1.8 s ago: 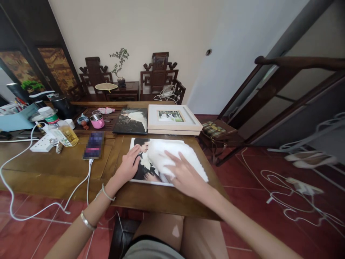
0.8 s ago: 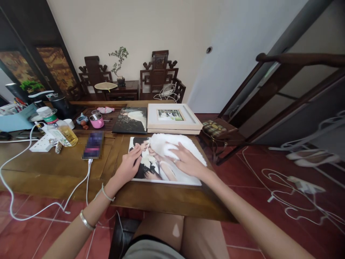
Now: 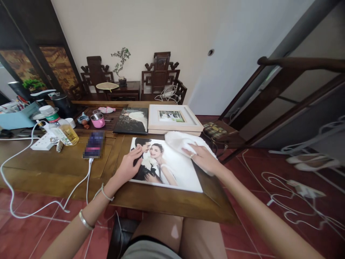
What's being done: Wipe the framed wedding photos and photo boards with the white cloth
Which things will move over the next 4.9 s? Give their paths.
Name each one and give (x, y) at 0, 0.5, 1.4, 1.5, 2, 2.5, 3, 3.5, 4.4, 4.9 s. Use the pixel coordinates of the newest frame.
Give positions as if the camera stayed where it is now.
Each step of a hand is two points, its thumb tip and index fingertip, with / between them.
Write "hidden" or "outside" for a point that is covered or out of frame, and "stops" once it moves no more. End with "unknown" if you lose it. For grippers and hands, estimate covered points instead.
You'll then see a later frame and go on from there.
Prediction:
white fluffy cloth: (189, 145) (193, 167) (191, 164) (197, 181) (185, 148) (195, 189) (178, 144) (181, 184) (172, 185) (166, 148)
right hand: (186, 151)/(180, 148) (192, 186)/(188, 190) (190, 180)/(182, 181) (202, 208)/(192, 210) (181, 154)/(175, 155) (205, 217)/(195, 222) (174, 149)/(168, 150) (193, 214)/(177, 215) (178, 215)/(157, 208) (158, 158)/(148, 154)

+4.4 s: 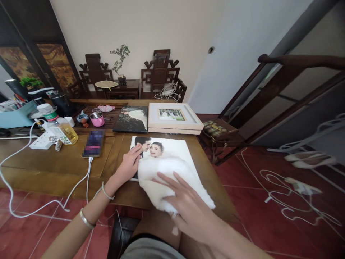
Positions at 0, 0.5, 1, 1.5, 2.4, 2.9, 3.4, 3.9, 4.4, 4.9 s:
white fluffy cloth: (172, 183) (166, 146) (188, 167) (159, 171) (150, 139) (191, 155) (188, 157) (193, 166) (182, 151) (186, 175)
left hand: (140, 156)/(146, 147) (140, 156)/(146, 148) (139, 157)/(146, 148) (138, 151)/(141, 141) (142, 157)/(148, 150) stops
right hand: (178, 213)/(157, 207) (157, 157)/(148, 152) (185, 185)/(172, 181) (162, 198)/(147, 197) (143, 145)/(138, 144) (187, 168)/(184, 170) (183, 166)/(178, 163) (187, 182)/(185, 187) (178, 159)/(171, 160) (188, 195)/(178, 197)

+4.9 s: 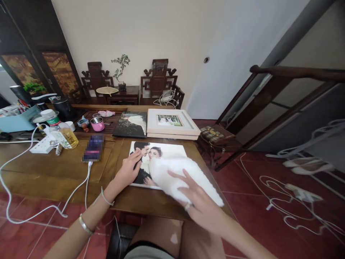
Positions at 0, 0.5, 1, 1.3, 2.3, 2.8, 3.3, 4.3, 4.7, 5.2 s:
white fluffy cloth: (184, 180) (169, 147) (173, 188) (170, 153) (175, 155) (177, 183) (150, 144) (195, 180) (188, 163) (191, 169)
right hand: (185, 200)/(176, 201) (164, 155)/(155, 152) (176, 214)/(159, 208) (164, 165)/(155, 159) (163, 168)/(157, 161) (184, 208)/(170, 209) (138, 146)/(135, 148) (191, 194)/(184, 196) (181, 171)/(176, 168) (185, 182)/(182, 186)

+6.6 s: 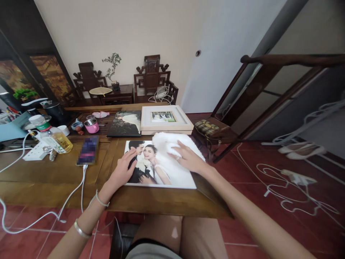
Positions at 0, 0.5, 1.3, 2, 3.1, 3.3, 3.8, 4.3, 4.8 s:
white fluffy cloth: (177, 148) (185, 165) (178, 153) (175, 144) (167, 153) (173, 186) (156, 144) (170, 188) (158, 167)
right hand: (171, 153)/(167, 155) (192, 180)/(182, 188) (182, 166)/(167, 169) (177, 154)/(163, 153) (163, 168)/(154, 166) (171, 210)/(161, 212) (151, 154)/(141, 153) (176, 216)/(161, 217) (149, 183)/(142, 184)

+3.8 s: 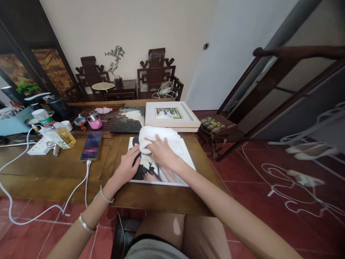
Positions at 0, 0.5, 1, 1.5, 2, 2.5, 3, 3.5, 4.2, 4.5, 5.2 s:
white fluffy cloth: (161, 141) (176, 186) (163, 164) (185, 174) (145, 138) (188, 147) (189, 166) (188, 163) (170, 143) (175, 188) (166, 162)
right hand: (156, 151)/(146, 150) (182, 215)/(166, 215) (153, 180)/(146, 181) (192, 196)/(171, 195) (142, 145)/(135, 149) (190, 165)/(176, 163) (196, 188)/(176, 186) (190, 183)/(174, 182) (163, 154)/(155, 154) (171, 213)/(161, 213) (163, 181)/(153, 180)

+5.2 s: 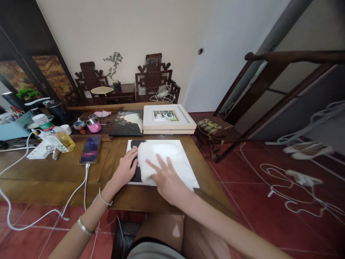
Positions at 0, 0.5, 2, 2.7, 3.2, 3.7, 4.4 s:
white fluffy cloth: (164, 164) (182, 158) (171, 144) (193, 182) (181, 148) (189, 177) (183, 185)
right hand: (160, 182)/(151, 182) (172, 172)/(164, 169) (174, 153)/(161, 154) (202, 210)/(182, 210) (182, 161)/(170, 158) (194, 202)/(177, 201) (188, 212)/(171, 212)

